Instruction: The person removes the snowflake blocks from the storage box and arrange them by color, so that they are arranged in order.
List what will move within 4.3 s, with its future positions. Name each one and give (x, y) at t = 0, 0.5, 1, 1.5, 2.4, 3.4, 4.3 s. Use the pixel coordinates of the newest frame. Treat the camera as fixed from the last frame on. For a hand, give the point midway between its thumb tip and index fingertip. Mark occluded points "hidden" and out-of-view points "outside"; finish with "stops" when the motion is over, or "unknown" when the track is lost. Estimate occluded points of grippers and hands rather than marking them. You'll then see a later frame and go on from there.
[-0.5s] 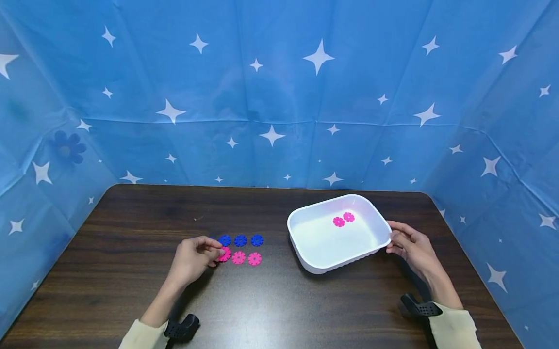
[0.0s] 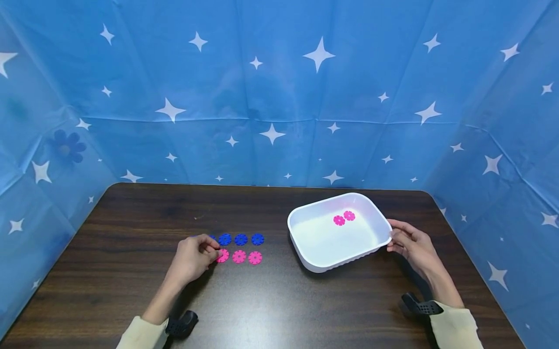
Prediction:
pink snowflake block: (339, 220) (339, 220) (339, 220) (339, 220) (339, 220) (346, 231) (346, 238)
left hand: (217, 245) (233, 231) (263, 213) (291, 199) (331, 205) (337, 227) (334, 234)

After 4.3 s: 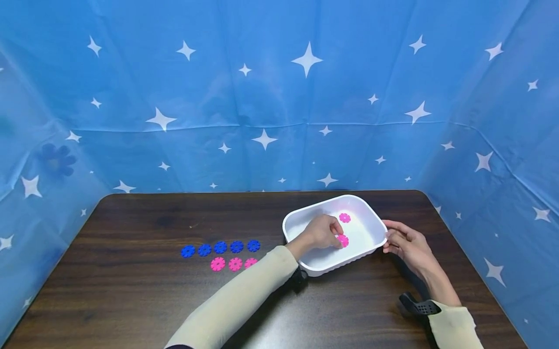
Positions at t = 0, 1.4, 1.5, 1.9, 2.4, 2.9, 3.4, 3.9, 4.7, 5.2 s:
pink snowflake block: (342, 240) (333, 229) (330, 229) (313, 234) (286, 235) (248, 235) (222, 245) (206, 257) (202, 266) (201, 267)
left hand: (330, 237) (320, 223) (318, 223) (301, 227) (277, 228) (240, 229) (216, 238) (201, 249) (198, 255) (212, 240)

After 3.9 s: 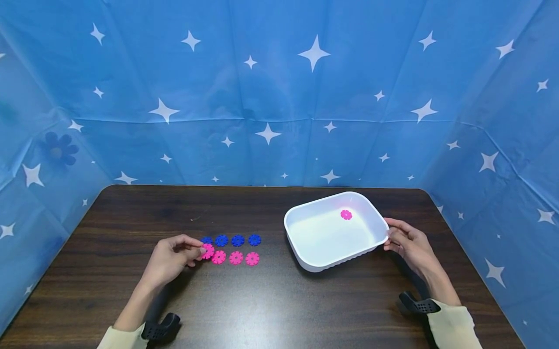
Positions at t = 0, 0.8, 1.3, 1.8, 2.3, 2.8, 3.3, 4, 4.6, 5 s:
left hand: (203, 243) (199, 248) (214, 234) (240, 221) (266, 208) (293, 196) (315, 187) (338, 190) (349, 199) (350, 209)

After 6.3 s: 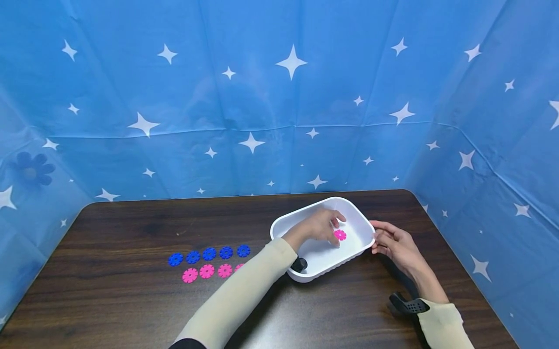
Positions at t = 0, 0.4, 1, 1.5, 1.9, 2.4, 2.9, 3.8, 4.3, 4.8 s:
pink snowflake block: (340, 235) (343, 241) (341, 243) (341, 244) (339, 235) (328, 229) (305, 230) (248, 242) (208, 251) (179, 265)
left hand: (331, 230) (332, 237) (330, 239) (329, 234) (326, 226) (315, 221) (293, 224) (241, 236) (202, 245) (176, 256)

